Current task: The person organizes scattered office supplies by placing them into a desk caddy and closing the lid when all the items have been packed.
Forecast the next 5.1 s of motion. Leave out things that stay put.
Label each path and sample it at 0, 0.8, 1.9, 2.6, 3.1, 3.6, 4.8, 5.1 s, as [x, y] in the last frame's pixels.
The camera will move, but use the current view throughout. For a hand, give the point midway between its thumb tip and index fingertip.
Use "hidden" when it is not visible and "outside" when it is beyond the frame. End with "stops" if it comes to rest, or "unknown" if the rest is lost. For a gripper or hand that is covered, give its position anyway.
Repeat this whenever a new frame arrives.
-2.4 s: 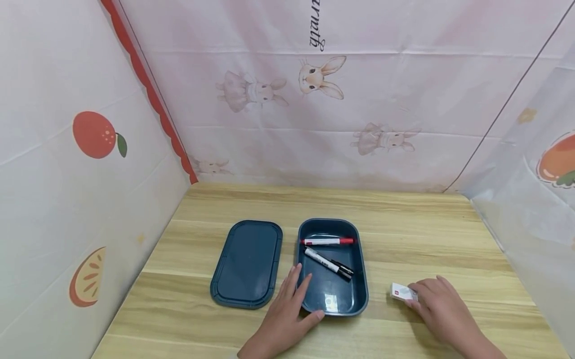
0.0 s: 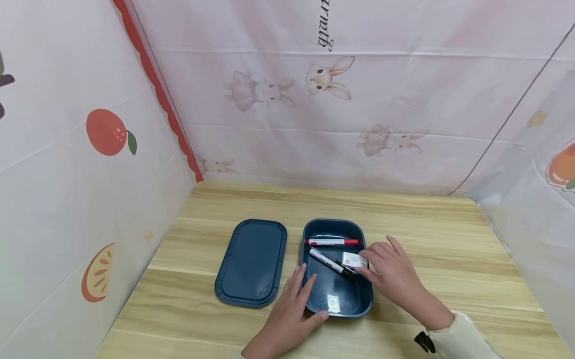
small white staple box: [355, 261] [340, 258] [318, 273] stops
right hand: [354, 263] [339, 260] [317, 272] [315, 275] [315, 274] [321, 274] [359, 273] [370, 275]

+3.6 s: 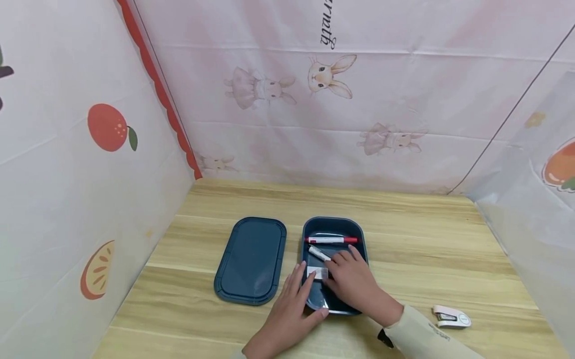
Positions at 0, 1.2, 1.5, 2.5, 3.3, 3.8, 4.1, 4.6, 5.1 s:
right hand: [321, 272] [358, 271] [370, 273] [409, 282] [439, 297] [442, 311] [446, 317] stops

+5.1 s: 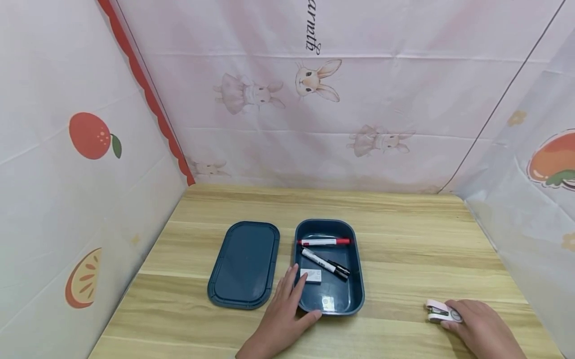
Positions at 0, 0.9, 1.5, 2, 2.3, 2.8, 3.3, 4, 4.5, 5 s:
pale pink mini stapler: [444, 312] [420, 290] [384, 271] [351, 268] [340, 272] [333, 281] [333, 284] [329, 283] [322, 289] [312, 297]
right hand: [438, 314] [416, 291] [381, 273] [350, 271] [337, 276] [331, 282] [331, 285] [324, 277] [287, 257] [259, 234]

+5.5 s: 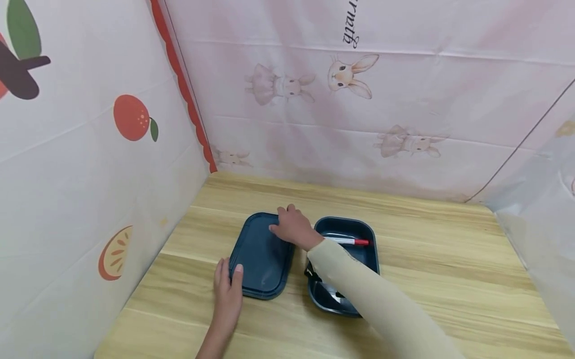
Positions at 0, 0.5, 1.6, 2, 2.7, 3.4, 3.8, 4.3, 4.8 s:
dark blue plastic lid: [262, 255] [262, 255] [264, 255] [265, 253] [268, 244] [289, 231] [310, 234] [341, 247] [354, 255]
right hand: [271, 219] [272, 225] [282, 221] [283, 219] [286, 210] [308, 195] [329, 199] [359, 207] [368, 212]

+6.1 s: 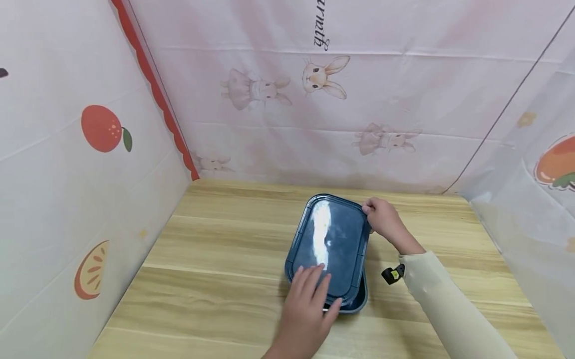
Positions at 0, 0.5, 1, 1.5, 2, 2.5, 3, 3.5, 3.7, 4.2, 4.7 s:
dark blue plastic lid: [328, 248] [326, 248] [322, 248] [321, 251] [309, 240] [312, 225] [310, 226] [317, 235] [326, 227] [330, 254] [331, 262]
left hand: [332, 288] [341, 293] [340, 293] [339, 292] [317, 266] [289, 246] [266, 242] [268, 254] [279, 254] [294, 283] [295, 288]
right hand: [358, 207] [357, 208] [355, 211] [350, 209] [352, 196] [345, 200] [346, 204] [357, 202] [359, 187] [348, 210] [345, 222]

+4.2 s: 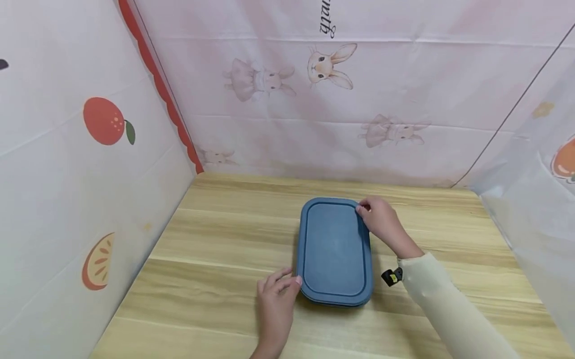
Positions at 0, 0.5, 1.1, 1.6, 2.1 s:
left hand: [297, 278] [299, 283] [298, 282] [296, 230] [322, 219]
right hand: [353, 205] [350, 217] [351, 218] [343, 242] [334, 261]

